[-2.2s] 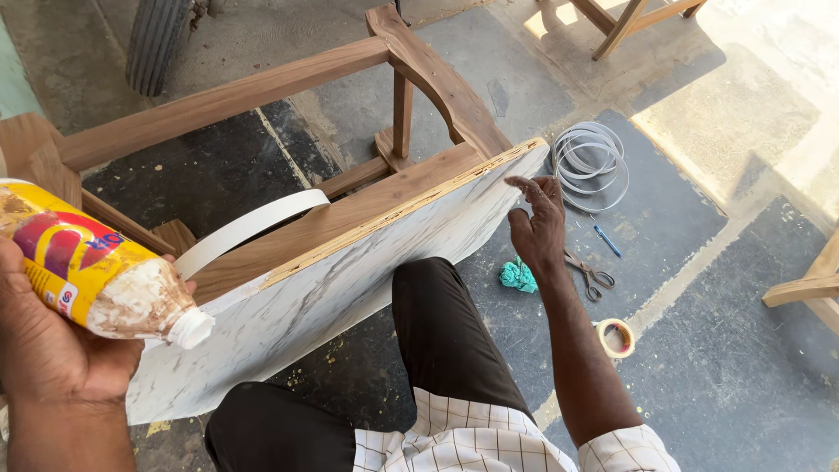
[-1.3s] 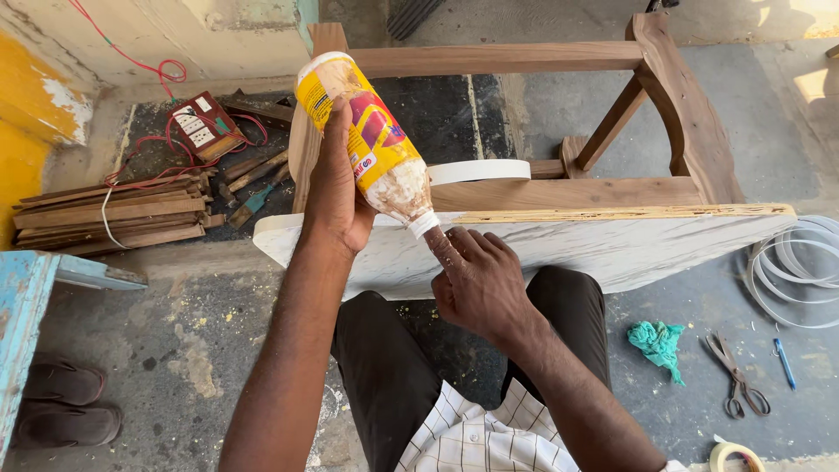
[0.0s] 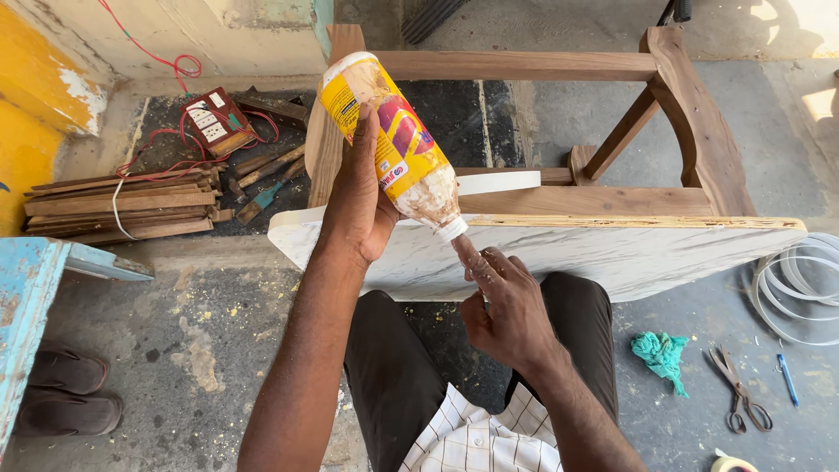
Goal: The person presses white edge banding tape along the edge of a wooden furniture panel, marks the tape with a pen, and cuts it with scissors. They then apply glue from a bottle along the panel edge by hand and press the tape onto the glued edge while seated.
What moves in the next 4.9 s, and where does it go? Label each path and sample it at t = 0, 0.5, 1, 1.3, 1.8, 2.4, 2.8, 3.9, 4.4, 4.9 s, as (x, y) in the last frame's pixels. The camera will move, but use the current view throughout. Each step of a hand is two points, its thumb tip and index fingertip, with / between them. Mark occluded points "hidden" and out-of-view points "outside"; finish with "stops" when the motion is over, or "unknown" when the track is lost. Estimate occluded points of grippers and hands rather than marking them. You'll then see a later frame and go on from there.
glue bottle with yellow label: (389, 140) (411, 140) (380, 136) (335, 153) (207, 227) (204, 285) (196, 310) (213, 316) (239, 297) (249, 290)
left hand: (361, 115)/(393, 111) (386, 114)/(403, 109) (334, 109)/(372, 101) (282, 130)/(327, 115) (138, 224)/(195, 189) (141, 291)/(190, 249) (134, 318)/(189, 276) (147, 324)/(206, 287) (185, 301)/(224, 267) (196, 294)/(233, 261)
right hand: (482, 296)/(458, 234) (454, 287)/(434, 266) (518, 271)/(510, 220) (510, 265)/(498, 216) (480, 277)/(494, 218) (449, 283)/(458, 221) (389, 284)/(390, 222) (377, 294)/(369, 262) (585, 275)/(550, 227) (559, 272)/(565, 218)

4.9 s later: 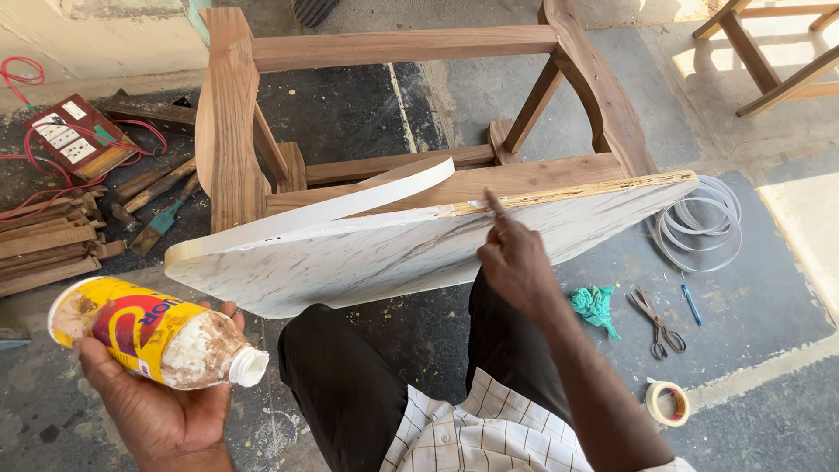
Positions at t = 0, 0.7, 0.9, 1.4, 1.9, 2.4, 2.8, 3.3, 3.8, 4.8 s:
glue bottle with yellow label: (151, 333) (155, 327) (158, 319) (148, 345) (146, 354) (161, 347) (171, 348) (175, 351) (179, 347) (163, 373)
left hand: (72, 356)/(124, 301) (77, 347)/(129, 295) (74, 336)/(139, 281) (59, 370)/(112, 314) (59, 378)/(115, 323) (88, 367)/(151, 312) (104, 362)/(167, 315) (105, 363)/(167, 316) (99, 369)/(157, 318) (84, 400)/(147, 346)
right hand: (495, 248)/(493, 193) (449, 257)/(458, 203) (422, 273)/(411, 221) (377, 265)/(360, 231) (399, 254)/(378, 234) (545, 236)/(525, 204) (544, 241)/(533, 199) (530, 250)/(526, 196) (434, 288)/(422, 223) (379, 260)/(360, 214)

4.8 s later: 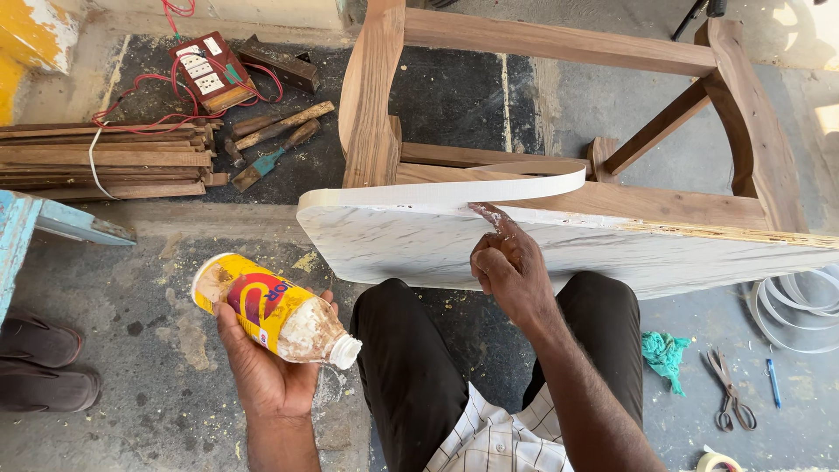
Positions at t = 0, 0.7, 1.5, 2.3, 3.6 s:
glue bottle with yellow label: (271, 308) (272, 308) (289, 298) (273, 305) (405, 200)
left hand: (215, 314)/(259, 280) (214, 313)/(260, 281) (235, 297)/(272, 268) (236, 296)/(275, 279) (352, 188)/(383, 154)
right hand: (487, 256)/(476, 206) (498, 258)/(471, 236) (498, 270)/(473, 216) (724, 292)/(699, 250) (535, 352)/(505, 293)

